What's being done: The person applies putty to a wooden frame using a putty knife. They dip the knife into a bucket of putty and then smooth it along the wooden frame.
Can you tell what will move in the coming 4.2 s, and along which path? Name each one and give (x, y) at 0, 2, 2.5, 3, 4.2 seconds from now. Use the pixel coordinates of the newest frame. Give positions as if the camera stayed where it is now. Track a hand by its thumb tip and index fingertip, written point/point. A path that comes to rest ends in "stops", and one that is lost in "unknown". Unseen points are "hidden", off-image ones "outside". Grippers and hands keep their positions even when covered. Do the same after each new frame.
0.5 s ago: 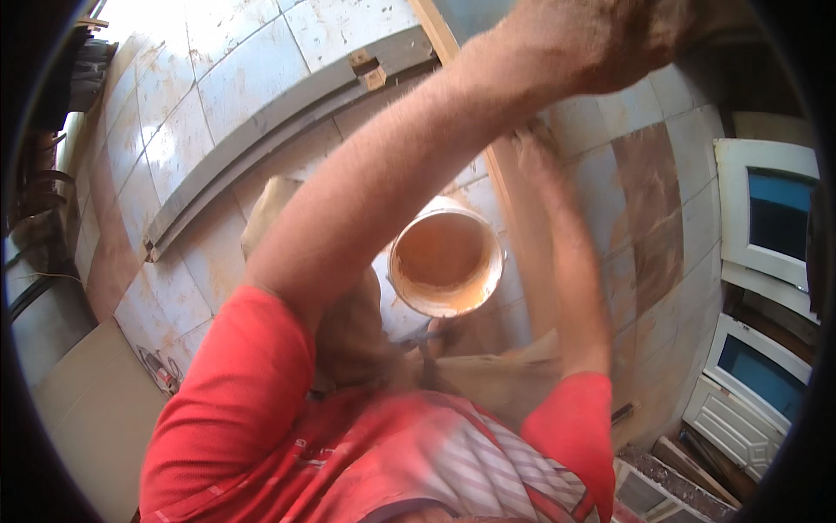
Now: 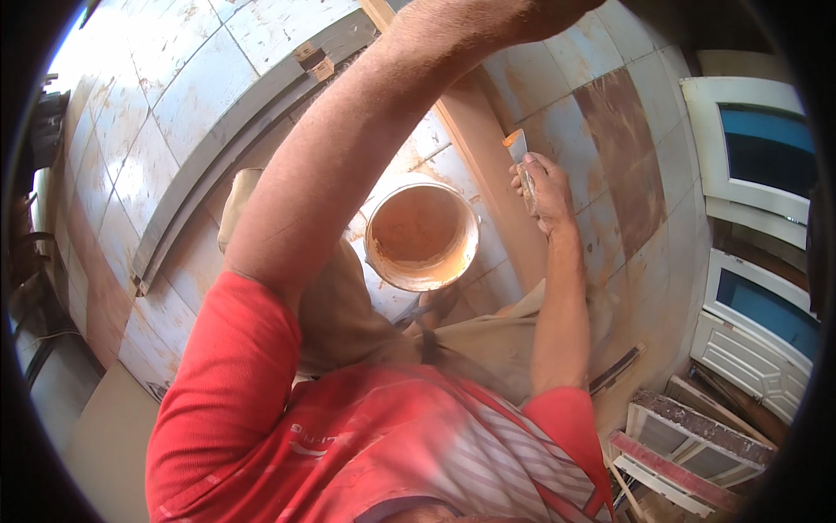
putty knife: (520, 154) hidden (527, 270) (540, 251) hidden
right hand: (524, 157)/(512, 159) (466, 281)/(488, 275) (529, 284)/(533, 274) (550, 263)/(537, 258) (463, 114)/(464, 96)

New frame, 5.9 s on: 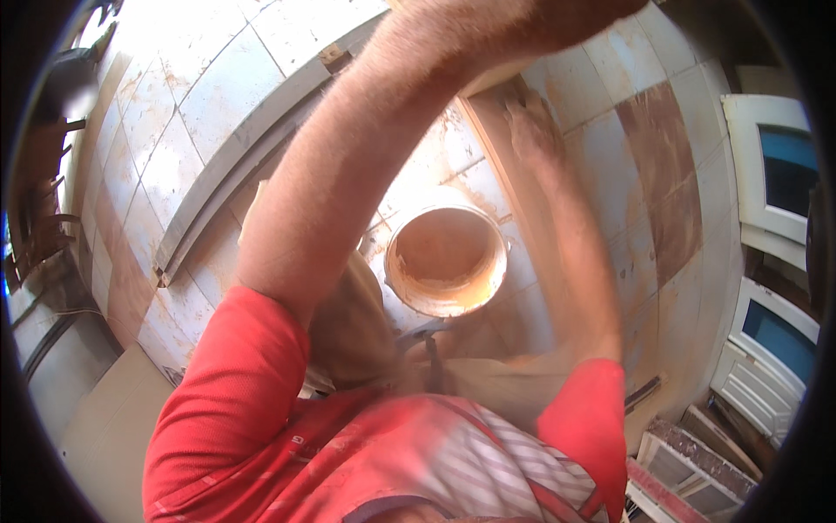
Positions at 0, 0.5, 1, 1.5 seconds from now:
right hand: (511, 113)/(510, 101) (456, 262)/(460, 256) (442, 245)/(446, 250) (444, 244)/(453, 242)

